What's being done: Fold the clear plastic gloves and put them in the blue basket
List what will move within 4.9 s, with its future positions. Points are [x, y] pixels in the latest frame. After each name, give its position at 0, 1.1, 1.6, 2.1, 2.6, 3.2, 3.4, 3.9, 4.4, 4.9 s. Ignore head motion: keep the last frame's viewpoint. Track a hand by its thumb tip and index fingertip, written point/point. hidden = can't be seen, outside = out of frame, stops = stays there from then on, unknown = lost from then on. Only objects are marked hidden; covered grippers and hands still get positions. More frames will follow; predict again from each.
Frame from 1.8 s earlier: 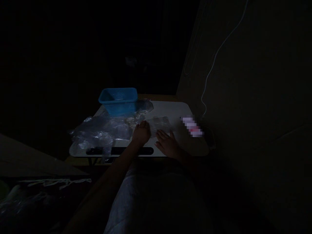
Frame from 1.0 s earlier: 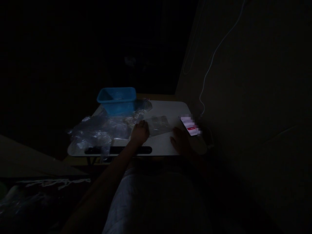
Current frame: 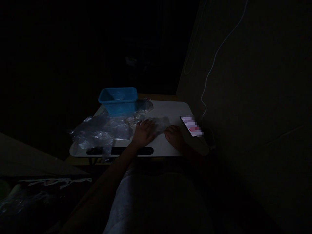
clear plastic glove: [157, 125] [155, 129] [159, 126] [162, 132] [161, 132] [162, 134] [162, 135] [162, 133] stops
left hand: [155, 133]/[155, 125] [147, 129]/[150, 130] [146, 119]/[151, 126] [154, 129]/[152, 126] [155, 127]/[154, 128] [154, 130]/[152, 129] [154, 129]/[152, 128] [155, 129]/[153, 129] [153, 128]/[153, 127] [153, 129]/[152, 130]
right hand: [165, 134]/[164, 135] [164, 128]/[161, 131] [166, 126]/[164, 128] [167, 126]/[166, 129] [169, 127]/[167, 128] [172, 126]/[169, 128] unknown

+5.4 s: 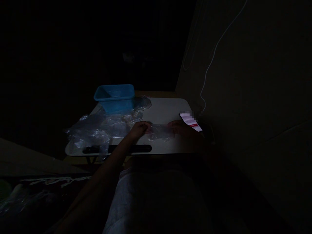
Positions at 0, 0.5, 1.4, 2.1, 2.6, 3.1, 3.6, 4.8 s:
left hand: [150, 125]/[150, 127] [148, 129]/[148, 129] [164, 139]/[162, 130] [161, 140]/[161, 134] [156, 134]/[157, 128] [158, 140]/[158, 128] [159, 137]/[159, 126] [145, 127]/[148, 117]
right hand: [170, 126]/[168, 126] [171, 127]/[169, 126] [167, 136]/[162, 129] [169, 136]/[163, 129] [170, 137]/[163, 128] [168, 134]/[162, 128] [167, 135]/[162, 128] [164, 139]/[162, 130]

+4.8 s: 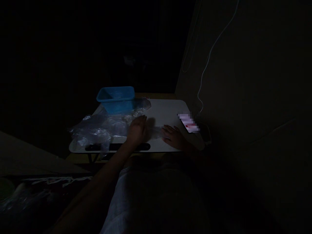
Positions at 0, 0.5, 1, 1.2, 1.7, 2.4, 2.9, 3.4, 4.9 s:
left hand: [144, 127]/[147, 117] [161, 141]/[159, 134] [166, 144]/[163, 134] [166, 144]/[163, 135] [168, 145]/[165, 136] [164, 146]/[159, 136] [171, 134]/[165, 128] [159, 138]/[151, 130] [154, 141]/[147, 131]
right hand: [163, 138]/[161, 130] [165, 139]/[162, 128] [171, 137]/[165, 133] [171, 136]/[167, 134] [172, 137]/[167, 137] [163, 141]/[163, 130] [163, 144]/[162, 129] [161, 144]/[163, 130] [166, 127]/[162, 123]

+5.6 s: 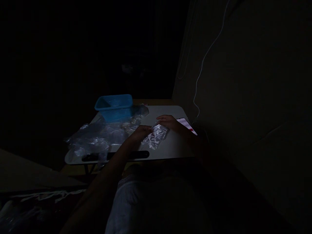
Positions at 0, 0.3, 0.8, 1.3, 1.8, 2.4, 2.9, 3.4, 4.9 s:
clear plastic glove: [156, 136] [154, 128] [155, 129] [157, 129] [157, 130] [157, 132] [157, 131] [155, 132] [154, 132]
left hand: [155, 130]/[153, 133] [152, 124]/[151, 128] [150, 123]/[150, 126] [152, 127]/[152, 130] [151, 128]/[152, 129] [149, 130]/[151, 131] [152, 135]/[154, 128] stops
right hand: [158, 123]/[157, 120] [159, 127]/[159, 126] [158, 127]/[160, 129] [159, 127]/[160, 128] [161, 127]/[162, 129] [162, 126]/[161, 128] [161, 129]/[159, 125] [162, 131]/[157, 125] [152, 138]/[153, 130]

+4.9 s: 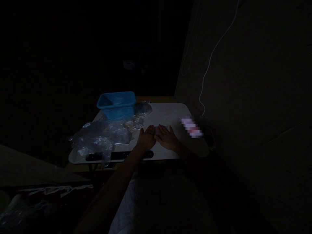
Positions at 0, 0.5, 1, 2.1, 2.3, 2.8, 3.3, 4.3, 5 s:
left hand: [155, 136]/[156, 128] [155, 135]/[156, 128] [155, 134]/[154, 128] [159, 132]/[158, 127] [158, 133]/[156, 127] [157, 134]/[155, 126] unknown

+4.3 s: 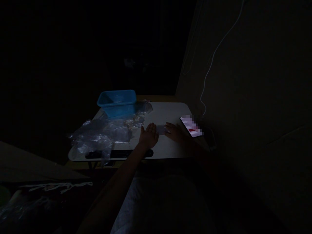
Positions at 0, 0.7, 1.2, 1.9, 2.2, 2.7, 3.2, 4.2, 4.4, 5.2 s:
clear plastic glove: [161, 129] [162, 130] [161, 130] [160, 129] [158, 128] [152, 122] [137, 108] [116, 101] [117, 104] hidden
right hand: [164, 132]/[164, 126] [159, 128]/[162, 128] unknown

